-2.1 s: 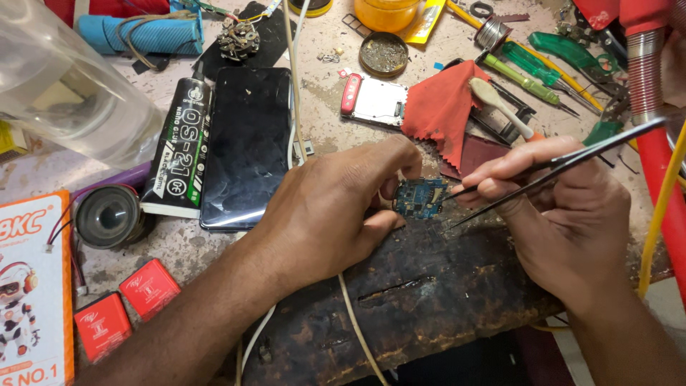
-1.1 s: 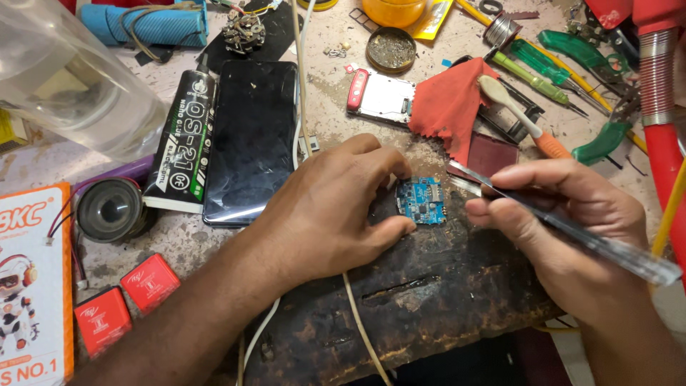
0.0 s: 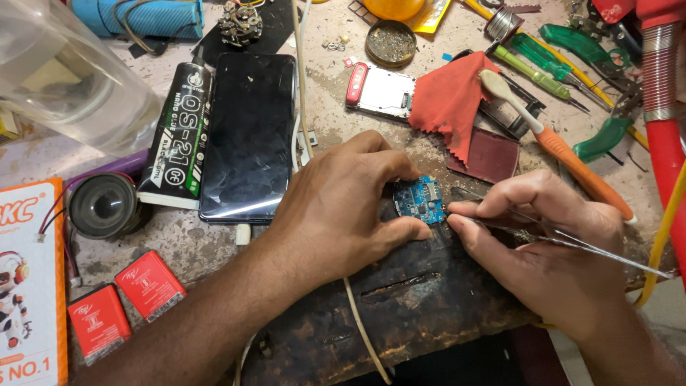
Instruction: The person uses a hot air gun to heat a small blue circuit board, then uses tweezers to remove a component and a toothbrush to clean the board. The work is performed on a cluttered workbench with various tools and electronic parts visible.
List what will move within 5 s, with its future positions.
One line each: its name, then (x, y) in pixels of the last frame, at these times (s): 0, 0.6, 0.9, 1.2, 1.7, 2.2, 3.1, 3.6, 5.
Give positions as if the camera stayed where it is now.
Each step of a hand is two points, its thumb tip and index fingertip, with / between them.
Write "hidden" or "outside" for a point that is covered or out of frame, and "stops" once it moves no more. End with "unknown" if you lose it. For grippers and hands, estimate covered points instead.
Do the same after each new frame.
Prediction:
small blue circuit board: (419, 200) (420, 202) (421, 202) (420, 202) (420, 201) (421, 202) (429, 204) (433, 207) (433, 208)
long metal tweezers: (563, 240) (560, 240) (561, 242) (558, 239) (558, 241) (557, 236) (571, 199) (564, 202) (568, 221)
left hand: (428, 240)/(406, 181) (427, 239)/(407, 182) (425, 238)/(407, 182) (426, 238)/(409, 182) (426, 240)/(411, 176) (430, 239)/(411, 178) (425, 240)/(428, 178) (428, 240)/(439, 184) (424, 239)/(435, 180)
right hand: (463, 224)/(488, 209) (463, 221)/(488, 214) (460, 223)/(486, 216) (460, 222)/(484, 215) (461, 223)/(485, 219) (461, 220)/(485, 213) (485, 215)/(521, 170) (487, 217)/(516, 194) (480, 221)/(511, 207)

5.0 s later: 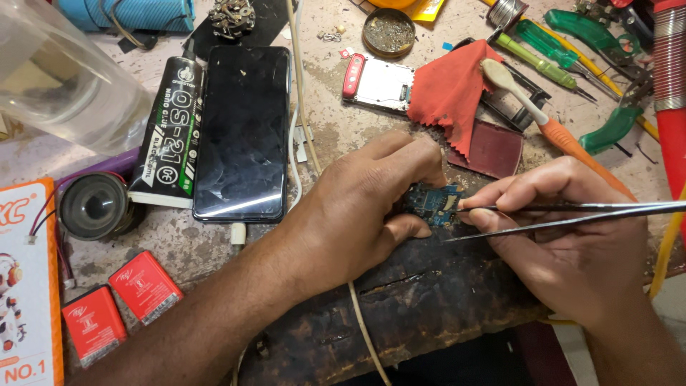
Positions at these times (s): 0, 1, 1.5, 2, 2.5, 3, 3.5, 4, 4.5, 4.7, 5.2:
small blue circuit board: (434, 204) (442, 206) (433, 201) (436, 196) (436, 197) (434, 197) (432, 198) (430, 200) (431, 199) (430, 199) (420, 183)
long metal tweezers: (573, 216) (582, 217) (559, 166) (594, 221) (577, 231) (576, 239) (572, 251) (567, 258) (569, 256) (567, 254) (615, 92)
left hand: (426, 235)/(436, 175) (426, 233)/(451, 184) (431, 227)/(446, 173) (435, 220)/(430, 173) (436, 219)/(430, 174) (433, 221)/(431, 174) (431, 228)/(427, 177) (431, 230)/(425, 176) (430, 227)/(424, 179) (430, 225)/(423, 180) (427, 219)/(421, 145)
right hand: (483, 216)/(514, 202) (482, 217)/(504, 189) (479, 217)/(467, 195) (509, 209)/(520, 190) (490, 222)/(496, 213) (480, 223)/(485, 213) (476, 226)/(482, 220) (472, 233)/(485, 231) (474, 234)/(484, 228) (473, 233)/(480, 227) (538, 183)/(557, 149)

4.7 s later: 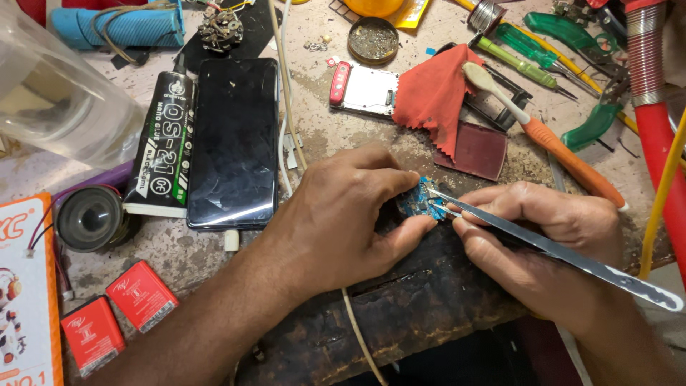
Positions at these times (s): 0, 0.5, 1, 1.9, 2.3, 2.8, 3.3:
small blue circuit board: (421, 200) (411, 185) (404, 183) (392, 173) (390, 173) (388, 172) (403, 167)
long metal tweezers: (555, 249) (591, 90) (451, 147) stops
orange and white toothbrush: (540, 135) (540, 135) (535, 130) (485, 245) (476, 234) (480, 237) (499, 214)
left hand: (422, 225)/(414, 182) (419, 219)/(410, 148) (409, 209)/(395, 152) (409, 197)/(390, 151) (410, 195)/(390, 149) (407, 198)/(385, 146) (417, 200)/(404, 136)
right hand: (466, 232)/(473, 226) (527, 180)/(544, 147) (522, 129)/(533, 97) (478, 267)/(455, 206) (474, 257)/(450, 197) (478, 258)/(451, 200) (498, 235)/(490, 176)

